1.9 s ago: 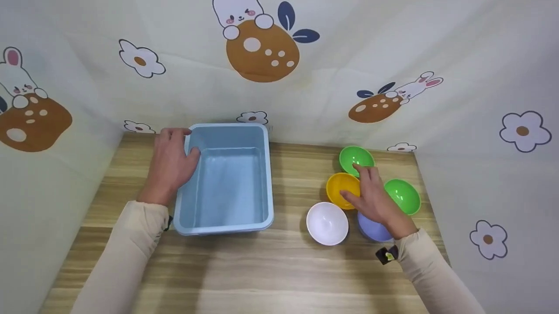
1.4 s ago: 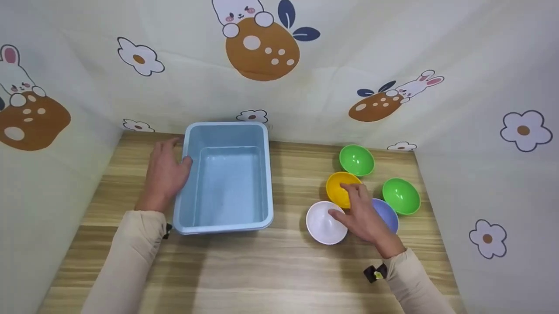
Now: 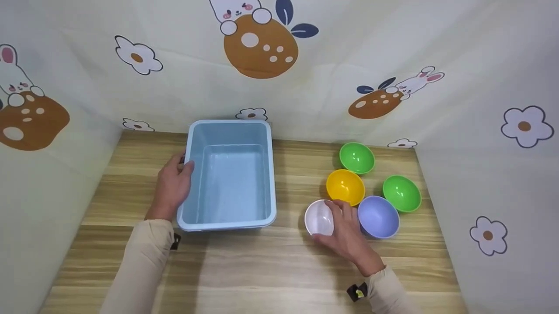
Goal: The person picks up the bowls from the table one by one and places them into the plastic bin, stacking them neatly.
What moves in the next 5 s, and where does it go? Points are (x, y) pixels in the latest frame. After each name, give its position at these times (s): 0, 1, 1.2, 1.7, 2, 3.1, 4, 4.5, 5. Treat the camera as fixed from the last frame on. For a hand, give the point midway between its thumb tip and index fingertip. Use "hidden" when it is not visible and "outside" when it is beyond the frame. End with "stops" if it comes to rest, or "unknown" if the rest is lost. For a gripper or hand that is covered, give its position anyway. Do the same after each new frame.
light blue plastic bin: (228, 175) (244, 171) (245, 171) (246, 171) (248, 171) (254, 172) (261, 174) stops
white bowl: (324, 221) (320, 223) (320, 223) (323, 216) (326, 209) (315, 175) (288, 152) (275, 142) (267, 141)
left hand: (185, 156) (202, 152) (204, 152) (204, 152) (205, 153) (213, 153) (221, 153) stops
right hand: (316, 222) (313, 225) (313, 225) (316, 219) (319, 212) (309, 177) (283, 155) (271, 145) (263, 144)

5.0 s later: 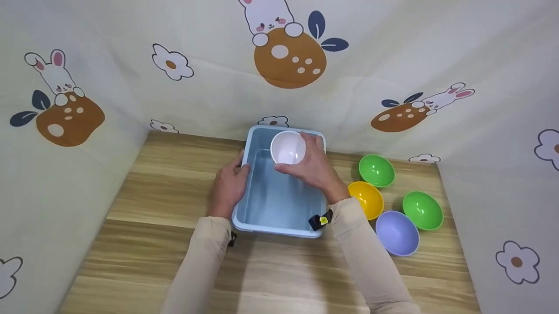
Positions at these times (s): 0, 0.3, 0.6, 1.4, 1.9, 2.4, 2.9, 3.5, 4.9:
white bowl: (288, 149) (286, 150) (282, 152) (277, 156) (276, 161) (274, 164) stops
right hand: (284, 152) (280, 153) (277, 154) (274, 157) (273, 162) (272, 166) (270, 166) (271, 166) (281, 148)

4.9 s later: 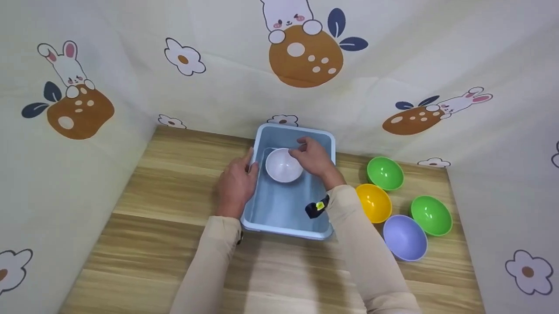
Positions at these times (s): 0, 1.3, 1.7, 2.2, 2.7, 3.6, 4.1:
yellow bowl: (373, 203) (373, 203) (373, 203) (373, 203) (369, 203) (365, 201) (359, 200)
right hand: (290, 148) (346, 151) (354, 165) (358, 184) (361, 194) (355, 200) (350, 199)

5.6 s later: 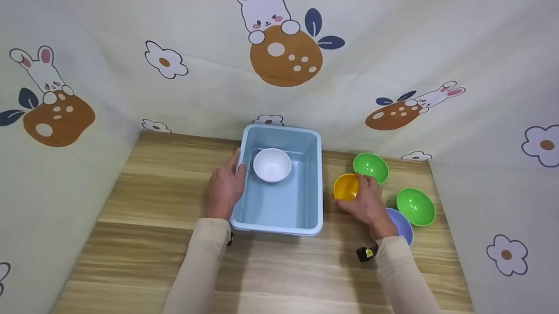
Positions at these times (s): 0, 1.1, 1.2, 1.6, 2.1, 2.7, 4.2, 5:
yellow bowl: (349, 189) (349, 174) (347, 173) (340, 164) (323, 157) (303, 155) (280, 154) (278, 155)
right hand: (343, 189) (339, 175) (338, 174) (332, 162) (315, 157) (296, 157) (273, 157) (272, 158)

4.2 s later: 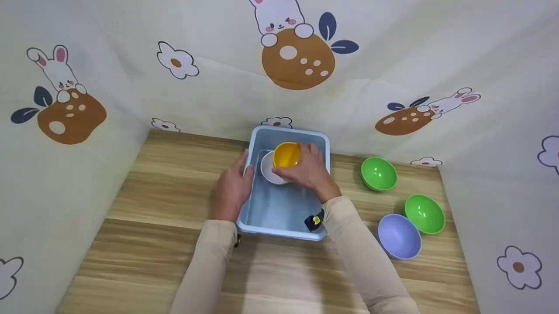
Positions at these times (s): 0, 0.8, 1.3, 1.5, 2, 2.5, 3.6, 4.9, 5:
yellow bowl: (288, 157) (286, 158) (283, 158) (281, 159) (275, 161) (275, 163) (278, 167) stops
right hand: (281, 159) (280, 160) (276, 160) (274, 161) (268, 162) (270, 163) (272, 160) (294, 144) (299, 146)

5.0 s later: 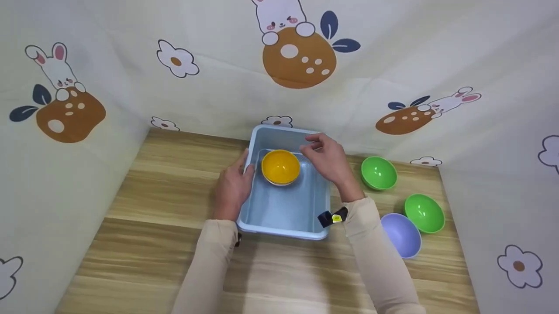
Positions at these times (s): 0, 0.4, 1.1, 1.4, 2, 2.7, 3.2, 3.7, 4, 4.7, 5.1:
purple bowl: (400, 235) (400, 235) (400, 235) (400, 235) (400, 235) (398, 236) (397, 235) (391, 232) (389, 231) (387, 228) (388, 224)
right hand: (300, 145) (317, 151) (354, 170) (368, 183) (388, 201) (392, 220) (391, 229) (385, 228) stops

